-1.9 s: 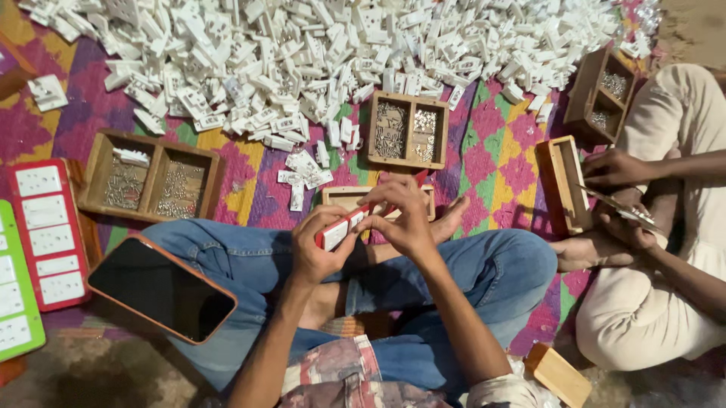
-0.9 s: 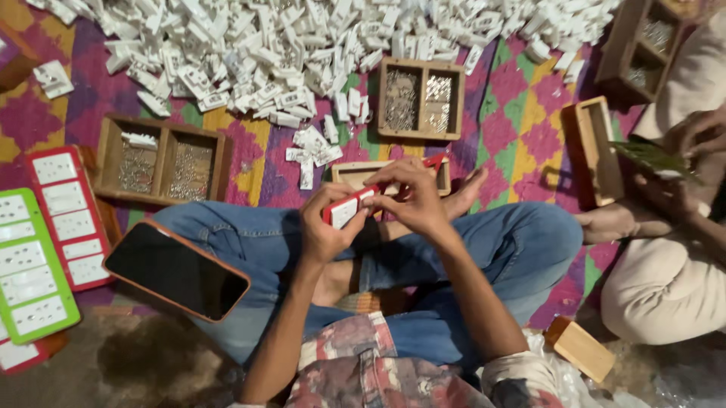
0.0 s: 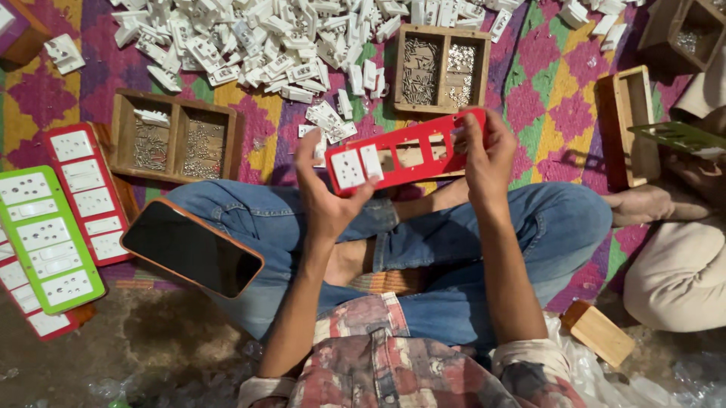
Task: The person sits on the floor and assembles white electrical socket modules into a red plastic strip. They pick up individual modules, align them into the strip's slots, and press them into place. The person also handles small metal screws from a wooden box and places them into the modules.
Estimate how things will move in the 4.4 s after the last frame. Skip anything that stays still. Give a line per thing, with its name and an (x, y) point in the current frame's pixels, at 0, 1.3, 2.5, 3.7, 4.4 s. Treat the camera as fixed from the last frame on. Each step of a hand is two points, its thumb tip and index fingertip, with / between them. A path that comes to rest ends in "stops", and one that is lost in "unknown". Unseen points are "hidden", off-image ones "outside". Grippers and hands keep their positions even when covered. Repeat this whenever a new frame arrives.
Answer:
red plastic strip with white modules: (408, 152) (286, 101) (347, 111) (367, 118) (329, 114)
left hand: (376, 179)/(325, 143) (281, 159)/(319, 136) (322, 160)/(359, 145) (339, 165)/(370, 149) (308, 160)/(349, 143)
right hand: (468, 117)/(460, 112) (463, 79)/(464, 72) (379, 162)/(379, 152) (391, 145)/(395, 159) (366, 194)/(371, 170)

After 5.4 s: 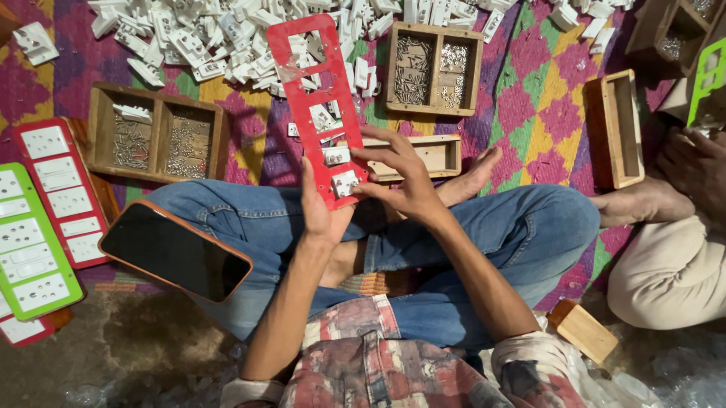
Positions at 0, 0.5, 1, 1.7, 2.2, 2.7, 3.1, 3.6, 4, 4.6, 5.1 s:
red plastic strip with white modules: (320, 109) (321, 111) (322, 111) (339, 104) (327, 108) (346, 113) (341, 116) (324, 114) (337, 127) (383, 122) (370, 135)
left hand: (299, 161)/(344, 143) (300, 162)/(343, 144) (298, 160)/(345, 142) (303, 161)/(341, 144) (318, 158)/(349, 141) (331, 165)/(355, 151) (327, 166)/(355, 153) (305, 163)/(344, 151) (309, 159)/(349, 145) (361, 175)/(352, 149) (368, 176)/(365, 148)
right hand: (359, 192)/(362, 153) (359, 191)/(361, 157) (357, 192)/(357, 153) (233, 306)/(205, 272) (231, 303)/(231, 248) (229, 290)/(226, 247) (240, 295)/(236, 252) (377, 234)/(403, 190) (357, 204)/(360, 157) (377, 188)/(381, 149) (381, 200)/(377, 151)

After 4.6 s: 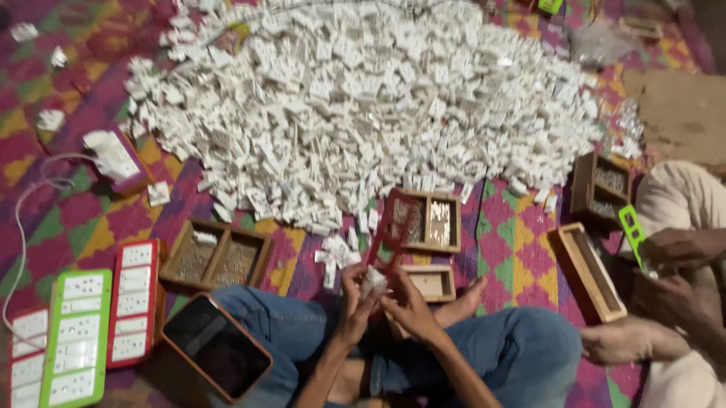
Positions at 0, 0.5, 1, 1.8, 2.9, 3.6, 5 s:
red plastic strip with white modules: (388, 244) (378, 253) (371, 253) (363, 246) (367, 248) (372, 245) (361, 247)
right hand: (382, 295)/(386, 264) (386, 306)/(383, 267) (393, 283)/(396, 262) (420, 219)/(417, 220) (391, 279)/(393, 280) (387, 283)/(397, 273) (386, 288)/(384, 274)

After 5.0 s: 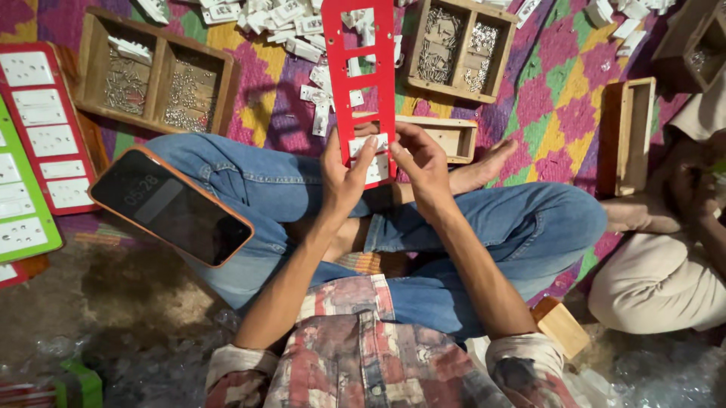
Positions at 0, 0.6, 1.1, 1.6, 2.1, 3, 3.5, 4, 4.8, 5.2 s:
red plastic strip with white modules: (363, 86) (363, 89) (384, 90) (382, 94) (378, 89) (363, 103) (380, 92) (378, 92) (381, 89) (366, 84)
right hand: (392, 147)/(390, 128) (385, 149)/(387, 129) (398, 155)/(400, 135) (395, 154)/(397, 135) (392, 150)/(395, 133) (389, 153)/(388, 136) (390, 133)/(387, 117) (389, 130)/(384, 119) (389, 124)/(380, 116) (388, 131)/(378, 124)

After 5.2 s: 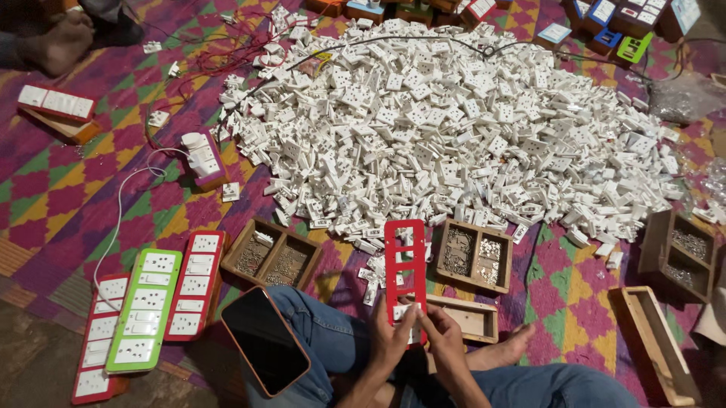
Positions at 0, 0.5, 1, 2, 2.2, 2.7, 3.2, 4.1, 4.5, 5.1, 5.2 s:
red plastic strip with white modules: (405, 279) (405, 281) (402, 281) (441, 305) (446, 305) (411, 291) (417, 283) (413, 296) (412, 293) (406, 287) (406, 284)
left hand: (411, 307)/(406, 298) (413, 308)/(406, 299) (412, 310)/(401, 298) (432, 338)/(430, 330) (432, 338)/(429, 331) (409, 318)/(407, 309) (412, 321)/(408, 313) (421, 329)/(411, 316) (421, 323)/(414, 310) (399, 311)/(402, 304) (405, 315)/(406, 310)
right hand: (421, 314)/(415, 309) (422, 316)/(417, 306) (420, 316)/(414, 305) (474, 307)/(448, 321) (471, 311)/(449, 319) (423, 323)/(425, 308) (430, 318)/(424, 308) (426, 332)/(427, 316) (432, 325)/(428, 311) (432, 329)/(425, 318) (431, 332)/(428, 319)

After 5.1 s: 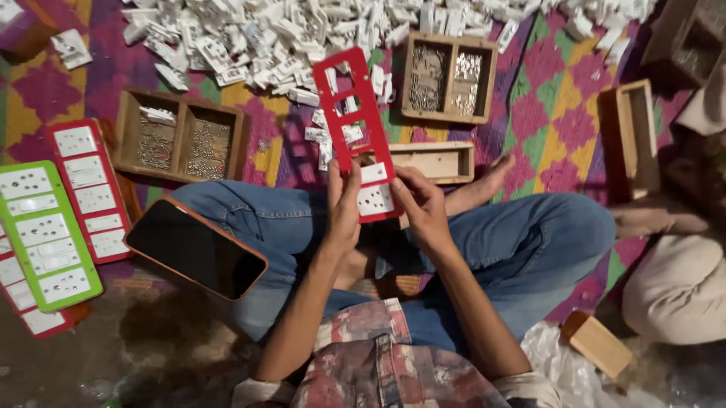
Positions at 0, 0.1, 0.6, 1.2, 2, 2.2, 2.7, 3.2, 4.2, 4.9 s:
red plastic strip with white modules: (357, 133) (356, 129) (359, 128) (359, 132) (372, 138) (370, 140) (376, 148) (397, 155) (391, 162) (398, 156)
left hand: (352, 166)/(355, 154) (360, 170)/(361, 162) (382, 185)/(365, 169) (380, 185)/(363, 167) (381, 189)/(367, 170) (382, 188)/(364, 164) (384, 194)/(372, 175) (395, 196)/(385, 174) (391, 194)/(370, 181) (394, 192)/(379, 185)
right hand: (394, 181)/(385, 167) (393, 184)/(389, 168) (392, 180)/(390, 164) (392, 183)/(390, 163) (399, 192)/(396, 179) (399, 193)/(395, 179) (405, 198)/(402, 186) (412, 200)/(408, 185) (398, 192)/(398, 172) (400, 186)/(397, 173)

